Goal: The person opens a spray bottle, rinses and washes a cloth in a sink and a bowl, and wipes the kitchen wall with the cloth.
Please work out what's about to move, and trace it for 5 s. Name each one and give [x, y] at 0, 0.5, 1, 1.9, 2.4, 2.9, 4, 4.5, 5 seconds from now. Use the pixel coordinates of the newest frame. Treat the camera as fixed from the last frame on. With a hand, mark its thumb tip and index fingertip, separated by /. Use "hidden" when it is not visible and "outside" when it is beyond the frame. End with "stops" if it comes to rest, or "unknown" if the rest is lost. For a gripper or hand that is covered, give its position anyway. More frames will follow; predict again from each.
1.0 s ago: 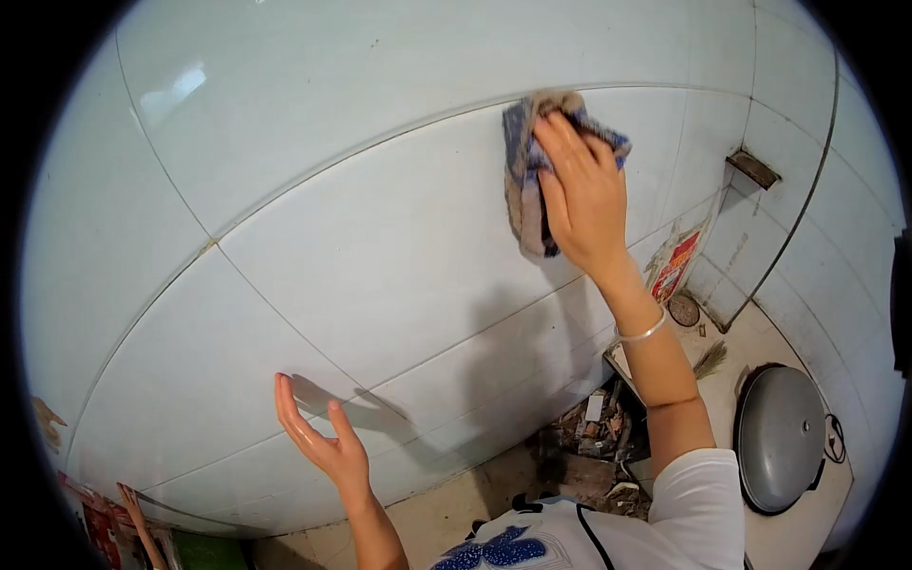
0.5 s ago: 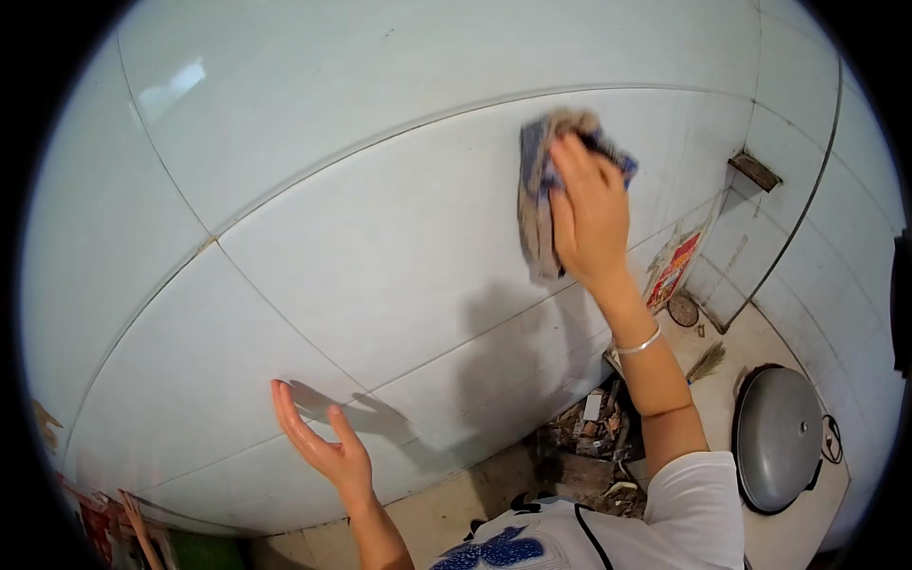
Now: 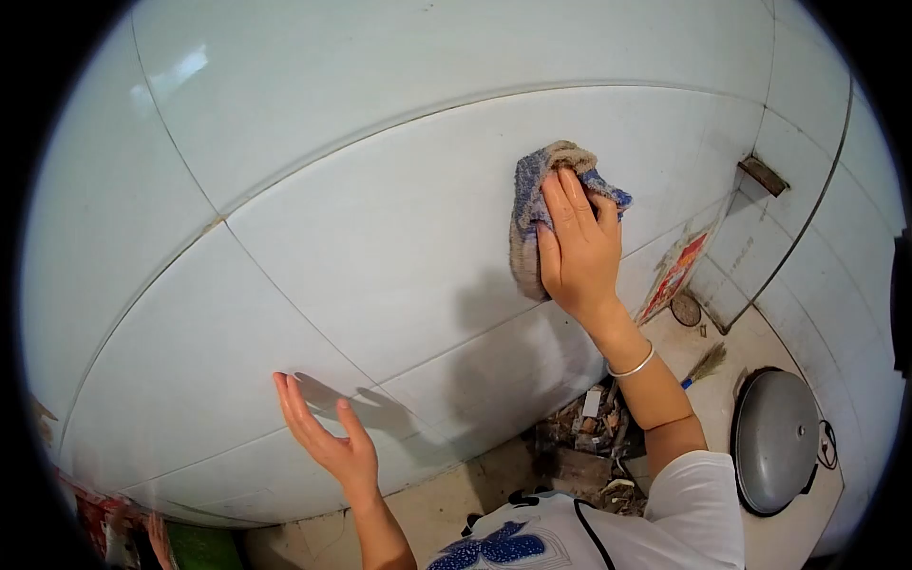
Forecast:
blue and gray cloth: [556, 207] [502, 192] [504, 225] [513, 232] [499, 229] [484, 206] [438, 88] [452, 114] [429, 56]
right hand: [555, 210]/[553, 166] [510, 205]/[496, 164] [505, 229]/[488, 189] [525, 205]/[512, 167] [513, 205]/[498, 164] [492, 206]/[475, 159] [452, 80]/[414, 27] [462, 103]/[430, 59] [441, 34]/outside

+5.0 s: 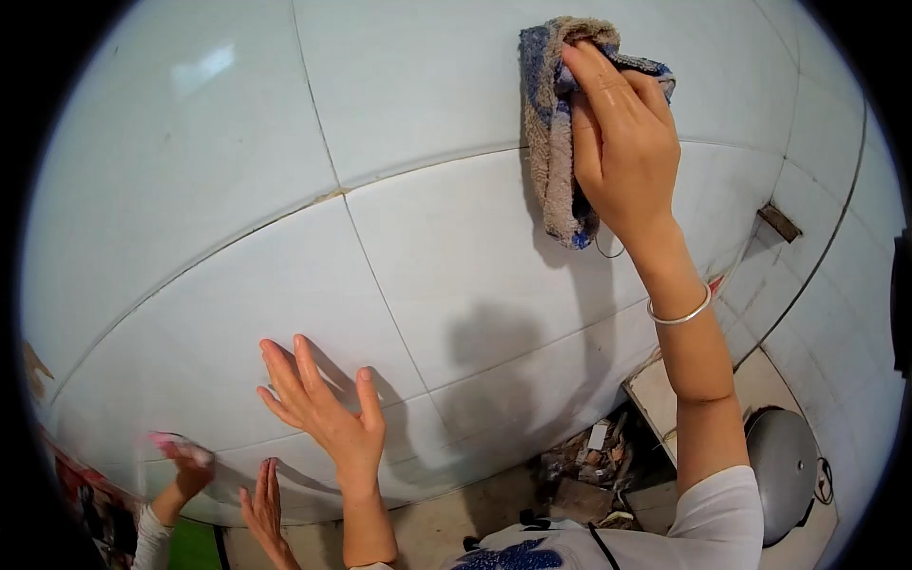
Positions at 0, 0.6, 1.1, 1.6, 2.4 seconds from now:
blue and gray cloth: [574, 114] [564, 167] [518, 126] [499, 127] [519, 258]
right hand: [581, 96]/[566, 48] [573, 155]/[561, 109] [527, 121]/[506, 72] [510, 114]/[488, 64] [504, 155]/[508, 73]

